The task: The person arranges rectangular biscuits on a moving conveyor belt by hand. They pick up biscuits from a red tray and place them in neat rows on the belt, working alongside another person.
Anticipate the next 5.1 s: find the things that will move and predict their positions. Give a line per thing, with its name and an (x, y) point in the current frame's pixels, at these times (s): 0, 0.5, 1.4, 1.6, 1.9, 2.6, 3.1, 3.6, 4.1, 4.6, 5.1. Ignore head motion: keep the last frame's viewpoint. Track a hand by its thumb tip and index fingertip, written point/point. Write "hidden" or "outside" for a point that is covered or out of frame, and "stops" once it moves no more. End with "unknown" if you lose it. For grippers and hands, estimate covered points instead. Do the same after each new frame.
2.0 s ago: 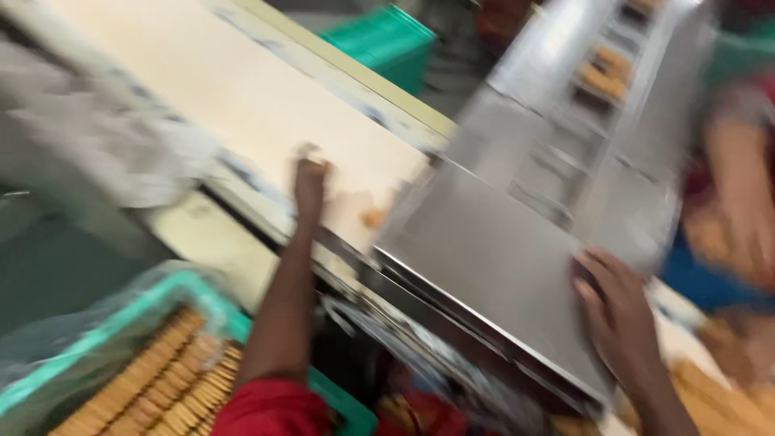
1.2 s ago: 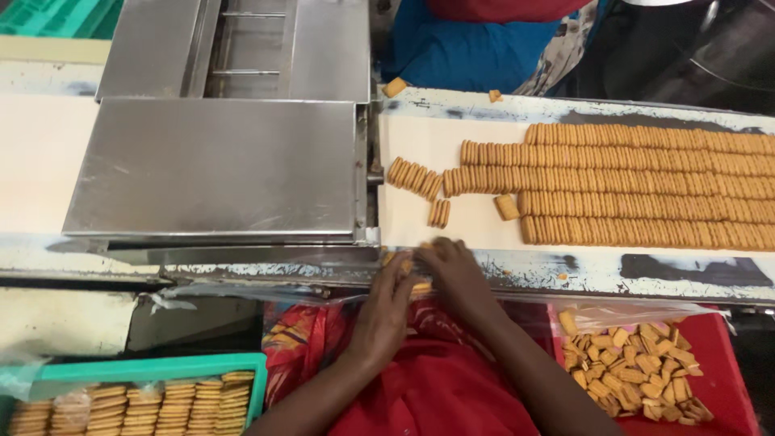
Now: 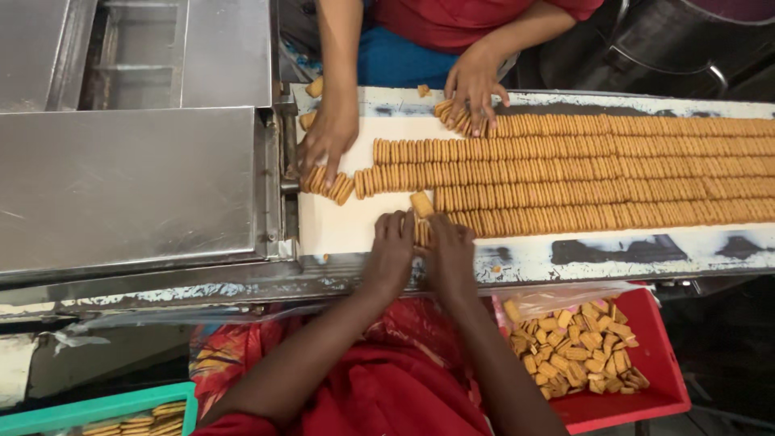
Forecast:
small stack of biscuits: (419, 233) (391, 237) (110, 178) (29, 149) (101, 88) (117, 8) hidden hidden hidden hidden hidden
row of biscuits: (490, 223) (450, 234) (219, 134) (124, 57) (105, 53) (155, 10) hidden hidden hidden hidden hidden
stack of biscuits: hidden hidden hidden hidden hidden (416, 213) (416, 213) (386, 232) (357, 239) (84, 220) (54, 99)
stack of biscuits: hidden hidden hidden hidden hidden hidden (447, 209) (431, 221) (412, 225) (384, 186) (130, 37)
left hand: (417, 254)/(412, 210) (397, 262)/(393, 215) (184, 190)/(141, 142) (110, 163)/(60, 116) (140, 123)/(120, 79) (399, 260)/(372, 239) (359, 239)/(353, 212) (382, 250)/(371, 216) (379, 255)/(371, 219) (197, 215)/(140, 176) (120, 112)/(95, 71)
right hand: (428, 247)/(439, 215) (476, 248)/(468, 218) (236, 158)/(228, 111) (142, 97)/(121, 50) (127, 49)/(108, 7) (435, 243)/(440, 211) (449, 233)/(463, 201) (433, 235)/(439, 208) (405, 249)/(403, 212) (375, 208)/(378, 169) (131, 37)/outside

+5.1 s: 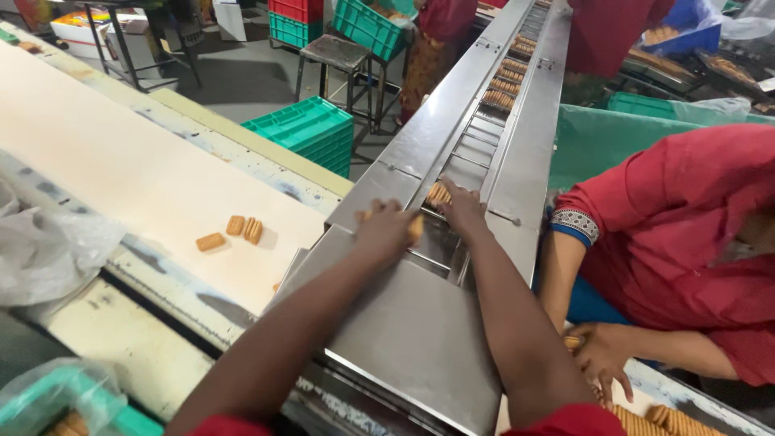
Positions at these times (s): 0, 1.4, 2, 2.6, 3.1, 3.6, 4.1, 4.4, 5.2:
handful of biscuits: (245, 228) (245, 197) (271, 246) (370, 337) outside outside (494, 358) (402, 235) (529, 204)
stack of biscuits: hidden hidden hidden outside outside outside (571, 392) (461, 193) (547, 213)
left hand: (415, 241)/(419, 212) (261, 201)/(251, 182) (280, 250)/(269, 239) (372, 319)/(362, 291) outside/(550, 428) outside (491, 398)/(528, 362) (421, 262)/(420, 222) outside
right hand: (442, 197)/(448, 174) (480, 254)/(492, 230) (467, 275)/(476, 241) outside outside outside (555, 402)/(581, 366) (448, 209)/(456, 182) outside

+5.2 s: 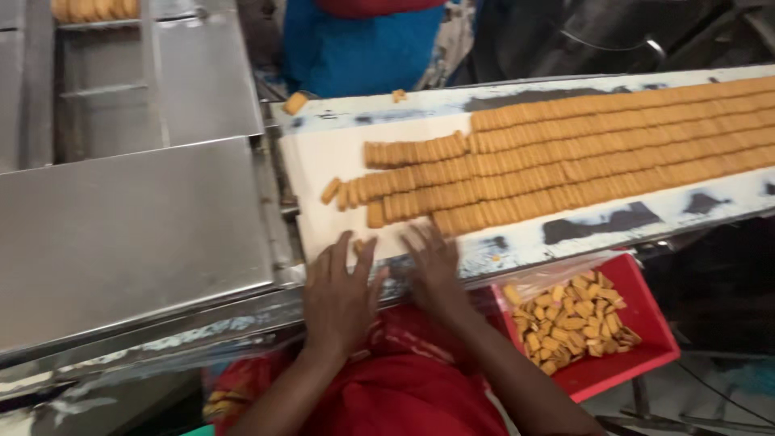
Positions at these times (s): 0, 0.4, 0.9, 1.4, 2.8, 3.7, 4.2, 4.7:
row of biscuits: (472, 218) (472, 218) (416, 250) (211, 224) hidden hidden hidden hidden
row of biscuits: hidden hidden (404, 199) hidden (393, 213) (213, 204) (22, 80) (26, 55)
left hand: (383, 274)/(371, 236) (404, 254)/(399, 227) (396, 273)/(377, 235) (220, 232)/(168, 198) (375, 243)/(356, 207) (218, 225)/(166, 188) (70, 130)/(61, 96) (369, 268)/(363, 231)
right hand: (403, 273)/(400, 240) (500, 221)/(497, 195) (431, 261)/(428, 221) (324, 215)/(313, 171) (427, 225)/(428, 193) (305, 196)/(293, 152) (81, 76)/(46, 35) (404, 247)/(392, 213)

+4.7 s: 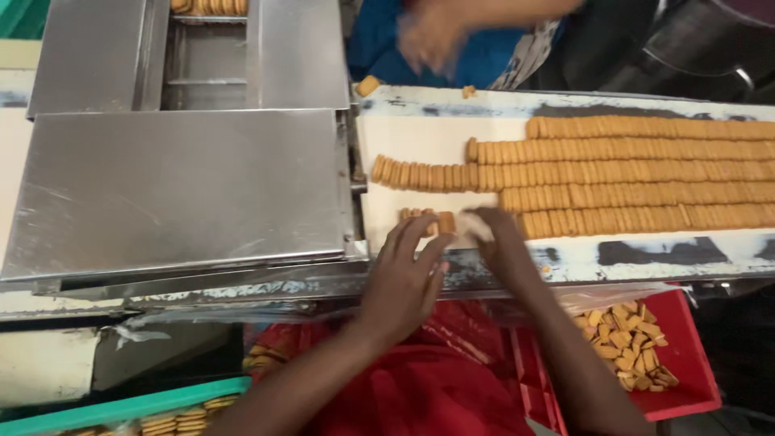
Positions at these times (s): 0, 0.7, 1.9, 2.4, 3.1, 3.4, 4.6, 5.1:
stack of biscuits: (426, 223) (506, 226) (415, 194) (178, 64) outside outside hidden hidden
stack of biscuits: hidden hidden hidden hidden (497, 209) (497, 209) (265, 226) (154, 99)
small stack of biscuits: hidden hidden hidden hidden hidden (524, 205) (441, 234) (433, 225)
left hand: (449, 256)/(454, 218) (504, 239)/(500, 207) (386, 196)/(394, 158) (192, 112)/(161, 63) (451, 255)/(451, 225) (457, 223)/(439, 202) (331, 215)/(307, 174) (199, 112)/(170, 69)
right hand: (473, 245)/(469, 209) (511, 236)/(518, 219) (452, 211)/(464, 174) (199, 46)/(180, 1) (501, 240)/(518, 207) (528, 225)/(543, 197) (440, 250)/(443, 217) (429, 236)/(434, 203)

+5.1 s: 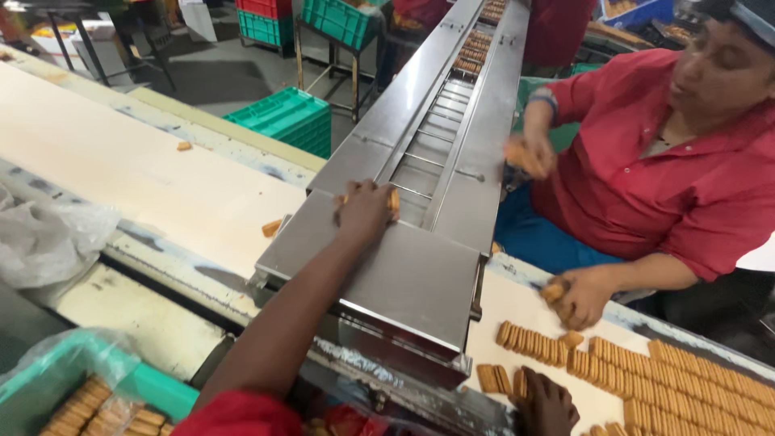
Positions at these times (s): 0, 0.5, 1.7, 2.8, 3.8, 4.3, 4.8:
stack of biscuits: (378, 201) (466, 192) hidden hidden hidden hidden hidden
small stack of biscuits: (522, 385) (540, 398) (528, 412) (431, 157) hidden hidden hidden
row of biscuits: hidden hidden hidden (634, 385) outside (625, 435) (595, 433)
left hand: (391, 217)/(390, 188) (517, 309)/(525, 259) (498, 419)/(507, 386) (429, 317)/(448, 296) outside/(561, 390) (531, 428)/(541, 384) (546, 421)/(559, 377)
right hand: (511, 396)/(526, 365) (518, 417)/(534, 386) (503, 424)/(516, 386) (443, 375)/(459, 327) outside/(589, 411) outside/(619, 431) (559, 435)/(573, 396)

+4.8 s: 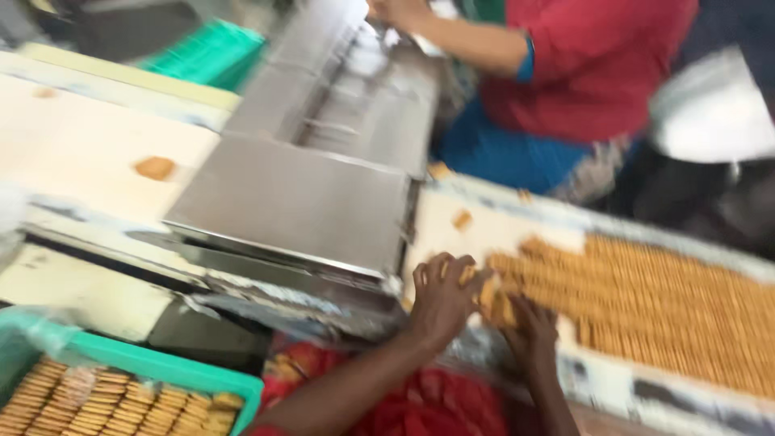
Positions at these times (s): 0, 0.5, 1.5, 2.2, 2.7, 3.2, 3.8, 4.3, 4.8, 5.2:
row of biscuits: (490, 300) (285, 116) outside outside hidden hidden hidden hidden hidden hidden
handful of biscuits: (155, 168) (155, 168) (152, 137) (181, 182) (206, 177) (173, 217) (497, 313) (492, 312) (480, 276) (378, 202)
small stack of biscuits: hidden hidden hidden hidden hidden hidden hidden hidden (506, 337) (469, 242)
left hand: (478, 310)/(489, 269) (320, 172)/(307, 135) (180, 151)/(168, 133) (225, 212)/(204, 182) (236, 192)/(219, 175) (228, 264)/(198, 220) (482, 325)/(479, 283) (480, 301)/(491, 273) (500, 302)/(507, 274) (423, 233)/(422, 192)
right hand: (495, 322)/(506, 286) (342, 142)/(343, 111) (391, 137)/(397, 111) (391, 143)/(397, 120) (370, 151)/(376, 122) (460, 288)/(466, 289) (498, 338)/(505, 304) (482, 337)/(490, 308) (500, 348)/(516, 316) (456, 256)/(467, 224)

